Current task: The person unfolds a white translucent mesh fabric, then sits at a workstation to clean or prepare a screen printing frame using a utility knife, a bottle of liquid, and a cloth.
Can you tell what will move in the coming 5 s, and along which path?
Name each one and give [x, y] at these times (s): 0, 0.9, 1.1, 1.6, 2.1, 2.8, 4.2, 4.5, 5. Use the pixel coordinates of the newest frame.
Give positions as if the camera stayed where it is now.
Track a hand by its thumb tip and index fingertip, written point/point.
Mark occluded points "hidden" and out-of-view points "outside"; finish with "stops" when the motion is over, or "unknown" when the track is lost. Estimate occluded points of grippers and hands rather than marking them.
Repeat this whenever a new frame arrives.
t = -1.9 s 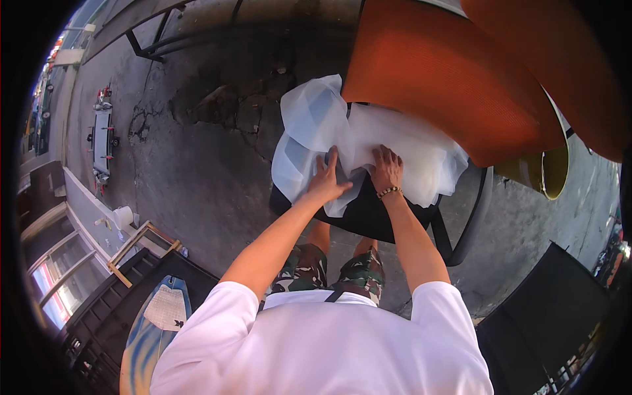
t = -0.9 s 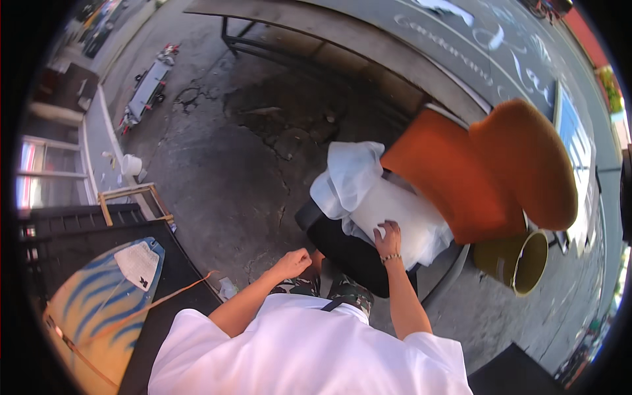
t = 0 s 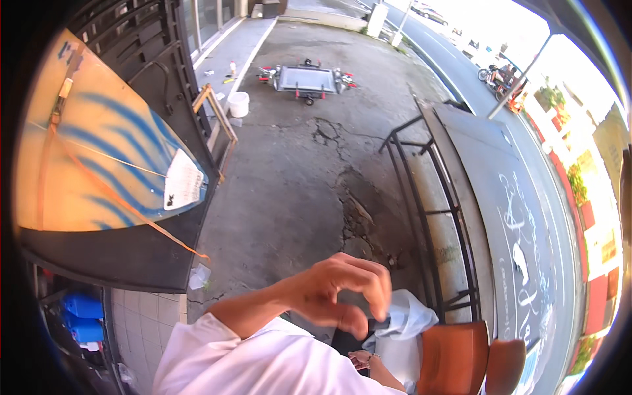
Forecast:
left hand: [363, 335]/[378, 318] [369, 82]/[422, 116] [376, 49]/[427, 66] [390, 43]/[431, 56] [284, 0]/[318, 2] outside [243, 83]/[243, 87] [248, 77]/[247, 85] [239, 78]/[239, 81]
right hand: [351, 352]/[351, 357] [354, 288]/[354, 291] [355, 278]/[355, 281] [379, 233]/[379, 237] [338, 122]/[339, 128] outside [285, 78]/[285, 79] [273, 69]/[272, 70] [286, 73]/[287, 76]

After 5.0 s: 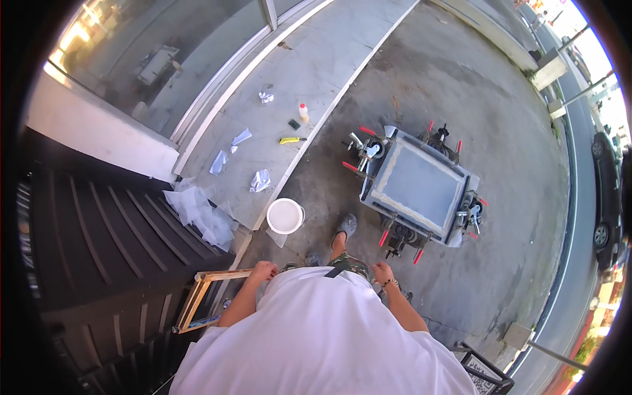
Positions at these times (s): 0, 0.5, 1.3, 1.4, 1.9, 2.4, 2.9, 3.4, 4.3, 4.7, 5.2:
yellow utility knife: [290, 140] [290, 140] [290, 140] [290, 140] [290, 140] [290, 140] [290, 140] [290, 140] [292, 140] [306, 136] [372, 158]
left hand: [277, 266]/[276, 271] [299, 224]/[294, 227] [299, 178]/[293, 176] [288, 180]/[284, 177] [281, 172]/[274, 168] [360, 175]/[356, 174] [351, 170]/[352, 170] [350, 181]/[353, 179] [290, 138]/[288, 135] [308, 133]/[309, 133] [374, 155]/[377, 159]
right hand: [372, 267]/[373, 268] [392, 229]/[390, 236] [343, 217]/[347, 230] [338, 212]/[341, 224] [326, 222]/[326, 220] [292, 215]/[292, 208] [288, 220]/[287, 216] [300, 217]/[301, 215] [378, 199]/[381, 200] [373, 188]/[375, 188] [379, 165]/[378, 162]

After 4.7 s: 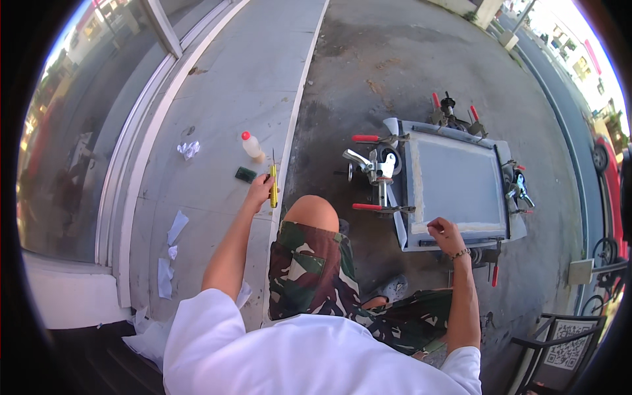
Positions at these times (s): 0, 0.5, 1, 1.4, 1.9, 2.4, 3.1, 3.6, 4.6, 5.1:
yellow utility knife: [274, 185] [461, 185] [466, 204] [464, 199] [466, 196] [464, 196] [467, 214] [459, 209] hidden hidden
left hand: [275, 179]/[276, 177] [446, 175]/[450, 181] [447, 204]/[446, 209] [442, 200]/[445, 202] [442, 200]/[444, 201] [436, 208]/[440, 206] [436, 222]/[439, 216] [442, 221]/[444, 213] [258, 202]/[251, 199] [277, 145]/[259, 135]
right hand: [430, 228]/[432, 227] [460, 193]/[449, 186] [470, 191]/[463, 193] [470, 188]/[462, 189] [465, 186]/[459, 187] [462, 192]/[459, 192] [462, 203]/[458, 204] [470, 202]/[465, 200] [441, 204]/[437, 214] [419, 217]/[420, 216]

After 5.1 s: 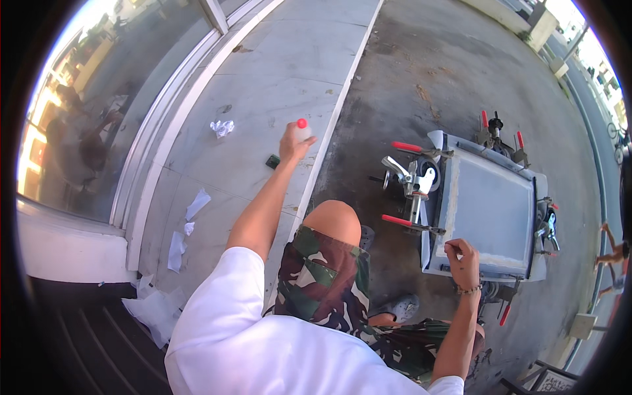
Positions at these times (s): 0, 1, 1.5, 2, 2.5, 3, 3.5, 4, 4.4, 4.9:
plastic bottle with red cap: [302, 132] [478, 283] [483, 239] [482, 254] [482, 255] [481, 253] [476, 245] [482, 236] [464, 238] [434, 244]
left hand: [317, 138]/[300, 124] [467, 302]/[479, 268] [477, 268]/[485, 225] [470, 279]/[492, 240] [478, 243]/[485, 237] [482, 231]/[484, 227] [481, 220]/[481, 217] [484, 221]/[486, 209] [449, 123]/[446, 116] [193, 206]/[192, 203]
right hand: [450, 246]/[450, 245] [496, 247]/[493, 245] [481, 273]/[471, 233] [451, 270]/[470, 236] [450, 263]/[470, 234] [447, 259]/[466, 237] [442, 254]/[460, 231] [450, 247]/[463, 222] [446, 248]/[458, 228] [423, 257]/[434, 236]

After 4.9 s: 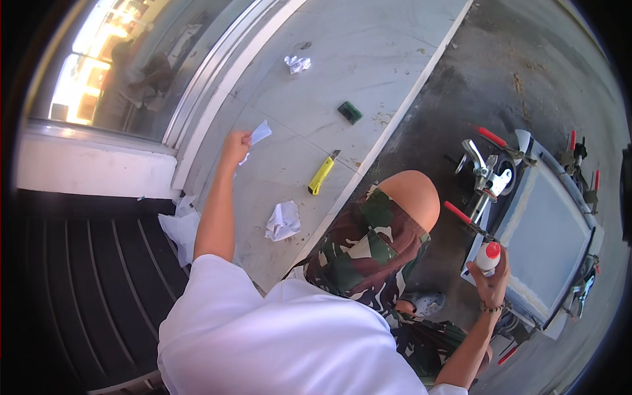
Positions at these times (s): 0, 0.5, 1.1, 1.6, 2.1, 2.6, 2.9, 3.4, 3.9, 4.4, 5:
plastic bottle with red cap: [488, 258] [473, 251] [472, 255] [479, 258] [521, 291] [521, 281] [530, 287] [530, 275] [526, 278] [526, 284] [525, 284]
small white cloth: [258, 133] [258, 133] [272, 148] [356, 130] [551, 334] [562, 293] [565, 303] [571, 274] [565, 305] [566, 302] [563, 319]
left hand: [253, 138]/[253, 136] [273, 193]/[272, 187] [279, 150]/[278, 146] [359, 121]/[363, 120] [537, 303]/[546, 297] [546, 268]/[551, 265] [544, 279]/[550, 278] [563, 253]/[560, 252] [550, 277]/[550, 273] [547, 279]/[549, 275] [537, 291]/[551, 291]
right hand: [472, 265]/[491, 247] [454, 259]/[473, 241] [453, 263]/[476, 247] [457, 269]/[482, 246] [504, 295]/[526, 275] [507, 280]/[523, 276] [519, 284]/[531, 277] [516, 276]/[533, 266] [515, 277]/[526, 268] [514, 285]/[528, 278] [511, 287]/[523, 278]

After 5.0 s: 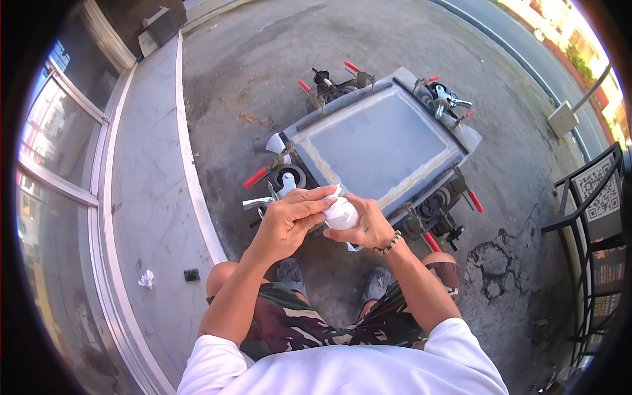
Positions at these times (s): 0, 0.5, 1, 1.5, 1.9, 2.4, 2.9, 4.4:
plastic bottle with red cap: [342, 214] [331, 230] [335, 225] [327, 227] [334, 226] [327, 231] [332, 231] [352, 196]
small white cloth: [336, 200] [321, 205] [319, 213] [294, 208] [319, 208] [300, 219] [320, 216] [340, 228]
left hand: [326, 216]/[333, 197] [313, 202]/[311, 198] [318, 216]/[322, 205] [296, 188]/[293, 192] [318, 218]/[321, 207] [306, 201]/[301, 202] [318, 222]/[319, 216] [332, 225]/[332, 229]
right hand: [330, 234]/[337, 213] [322, 251]/[331, 227] [326, 250]/[332, 230] [322, 252]/[331, 229] [324, 249]/[335, 226] [323, 254]/[332, 232] [328, 255]/[336, 231] [344, 218]/[361, 197]

